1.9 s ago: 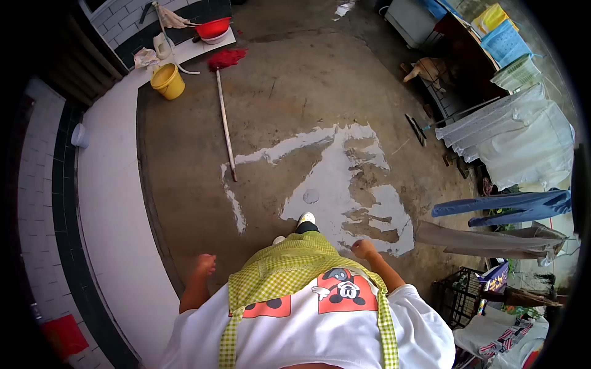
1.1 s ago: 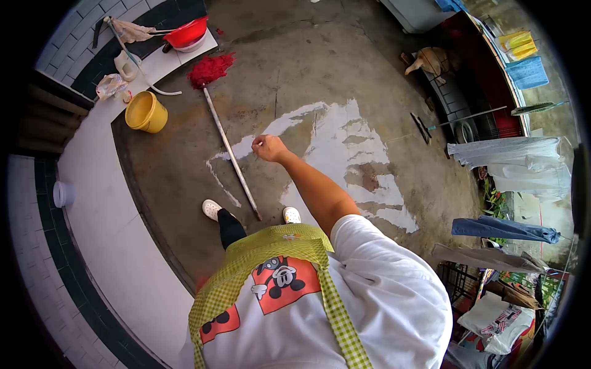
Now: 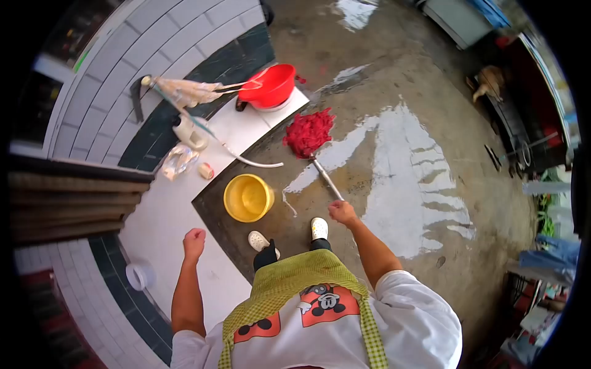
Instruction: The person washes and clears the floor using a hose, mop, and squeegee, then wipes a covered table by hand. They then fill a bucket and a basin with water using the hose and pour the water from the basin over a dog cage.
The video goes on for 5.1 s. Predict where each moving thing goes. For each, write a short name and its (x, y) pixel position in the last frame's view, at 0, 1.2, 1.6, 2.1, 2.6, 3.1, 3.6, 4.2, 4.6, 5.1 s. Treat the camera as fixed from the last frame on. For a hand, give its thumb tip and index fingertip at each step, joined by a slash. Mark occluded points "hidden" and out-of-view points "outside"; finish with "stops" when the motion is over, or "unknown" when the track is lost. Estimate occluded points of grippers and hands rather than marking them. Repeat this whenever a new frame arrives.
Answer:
yellow plastic bucket: (248, 197) (248, 197) (248, 197) (248, 197) (248, 197) (249, 199) (257, 198) (247, 189) (241, 193) (227, 185)
white and blue water hose: (223, 145) (223, 145) (223, 145) (223, 142) (239, 139) (235, 145) (222, 151) (205, 144) (202, 125) (189, 120)
left hand: (201, 231)/(202, 232) (142, 106)/(136, 97) (140, 79)/(140, 72) (136, 76)/(132, 72) (133, 75)/(133, 70) (236, 187)/(236, 177) (243, 182)/(243, 179) (223, 192)/(224, 190) (213, 194)/(214, 193) (201, 189)/(203, 189)
right hand: (331, 208)/(331, 210) (266, 210)/(266, 212) (271, 176)/(270, 181) (270, 162)/(274, 169) (295, 152)/(295, 155) (293, 163)/(291, 163) (276, 180)/(271, 181) (239, 130)/(238, 139) (206, 105)/(214, 111) (204, 103)/(209, 104)

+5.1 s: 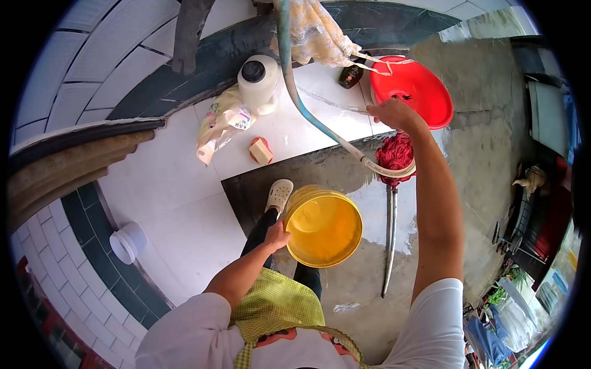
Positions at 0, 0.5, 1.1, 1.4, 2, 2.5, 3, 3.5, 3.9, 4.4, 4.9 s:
yellow plastic bucket: (322, 226) (322, 227) (320, 151) (316, 123) (304, 126) stops
white and blue water hose: (338, 140) (329, 131) (369, 123) (380, 111) (400, 122) (372, 98) (368, 96) (391, 114) (385, 127) (367, 112) (372, 93)
red plastic basin: (413, 91) (413, 91) (413, 91) (413, 91) (413, 91) (420, 96) (457, 121) (475, 174) (453, 165) (454, 151) (471, 142)
pale pinkish-white basin: (401, 127) (401, 127) (401, 127) (401, 127) (401, 127) (401, 127) (401, 127) (401, 127) (401, 127) (401, 127) (404, 102)
left hand: (289, 232)/(286, 224) (288, 231)/(285, 223) (286, 167)/(283, 159) (286, 133)/(280, 129) (397, 174)/(402, 139) (417, 112)/(414, 112) (418, 102)/(406, 89) (408, 115)/(402, 102) (411, 109)/(402, 102) (388, 108)/(366, 101) (398, 95)/(390, 90)
right hand: (374, 114)/(376, 116) (347, 111)/(357, 124) (432, 132)/(425, 146) (439, 123)/(427, 131) (453, 126)/(438, 125) (439, 130)/(431, 134) (471, 154)/(471, 152) (475, 204)/(480, 203) (452, 202)/(448, 200) (449, 195)/(448, 193) (468, 184)/(469, 186)

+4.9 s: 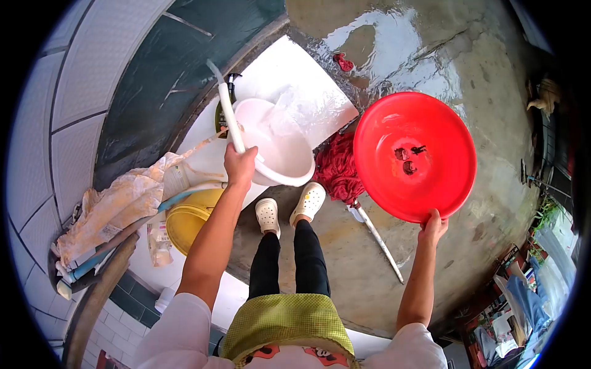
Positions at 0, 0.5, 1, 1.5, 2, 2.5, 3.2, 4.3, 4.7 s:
white and blue water hose: (231, 157) (246, 214) (222, 210) (219, 193) (214, 188) (215, 214) (189, 238) (214, 234) (252, 222)
red plastic basin: (415, 157) (440, 229) (353, 118) (286, 86) stops
pale pinkish-white basin: (273, 143) (236, 229) (248, 187) (273, 166) (261, 165) (259, 201) (328, 220) (287, 86) (287, 86)
small red rag: (344, 62) (344, 62) (344, 62) (344, 62) (355, 56) (292, 16) stops
left hand: (253, 147)/(243, 143) (280, 189)/(266, 182) (225, 181)/(219, 183) (235, 187)/(228, 183) (238, 197)/(233, 193) (246, 217)/(241, 211) (195, 215)/(209, 214) (242, 202)/(241, 194) (253, 176)/(241, 165)
right hand: (433, 208)/(437, 207) (453, 248)/(468, 233) (390, 163)/(397, 157) (350, 106)/(349, 104) (356, 51)/(358, 47) (340, 107)/(348, 105) (362, 254)/(366, 250) (297, 156)/(312, 152) (294, 185)/(289, 196)

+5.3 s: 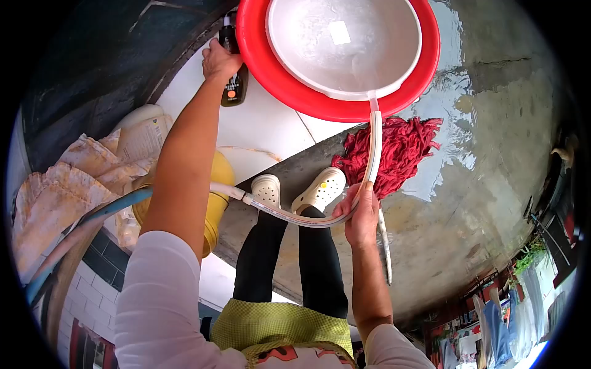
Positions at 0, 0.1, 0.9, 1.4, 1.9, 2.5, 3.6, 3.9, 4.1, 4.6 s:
white and blue water hose: (246, 197) (243, 201) (236, 245) (304, 339) (331, 296) (337, 332) outside outside outside outside
red string mop with wooden handle: (382, 184) (382, 184) (382, 184) (382, 184) (382, 184) (395, 252) outside hidden outside outside
dark green pump bottle: (232, 74) (218, 81) (192, 45) stops
left hand: (246, 55)/(220, 43) (226, 65)/(199, 62) (198, 92)/(190, 91) (341, 337)/(353, 305) (342, 295)/(346, 274) (354, 326)/(352, 306) outside outside outside outside/(339, 364)
right hand: (371, 183)/(350, 191) (372, 187)/(350, 196) (361, 234)/(335, 242) (375, 274)/(360, 263) (383, 232)/(368, 232) (401, 277)/(400, 274) outside unknown

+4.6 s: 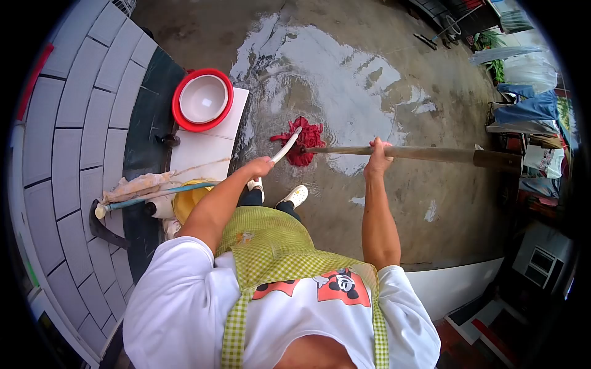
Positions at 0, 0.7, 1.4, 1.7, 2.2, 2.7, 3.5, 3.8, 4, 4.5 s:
white and blue water hose: (240, 179) (250, 163) (238, 176) (214, 183) (219, 186) (218, 187) (218, 186) (218, 182) (212, 186) (212, 178)
red string mop with wooden handle: (369, 150) (451, 148) (409, 138) (431, 151) (436, 122) (375, 129) (395, 108) (396, 130) (368, 140) (419, 120)
left hand: (274, 163)/(270, 165) (281, 149)/(281, 145) (272, 157)/(269, 159) (275, 158)/(271, 162) (272, 155)/(267, 156) (266, 160)/(261, 162) (269, 156)/(265, 157) (273, 156)/(268, 152) (267, 159)/(264, 156) (274, 151)/(276, 148)

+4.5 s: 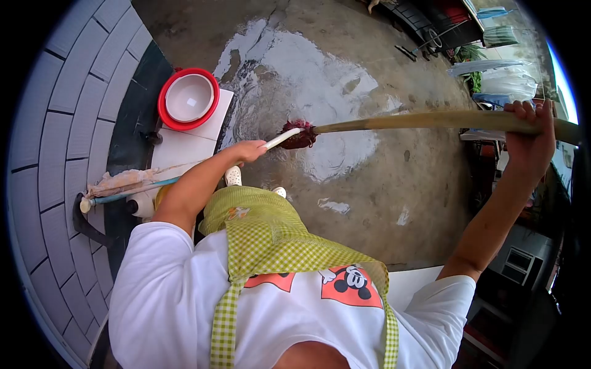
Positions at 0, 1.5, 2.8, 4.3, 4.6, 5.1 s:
white and blue water hose: (203, 173) (183, 178) (178, 153) (241, 159) (278, 175) (328, 201)
red string mop with wooden handle: (406, 121) (386, 92) (193, 23) (177, 45) stops
left hand: (265, 149)/(265, 147) (240, 142)/(239, 144) (196, 101)/(197, 108) (284, 127)/(281, 124) (319, 153)/(314, 157) (370, 170)/(365, 182)

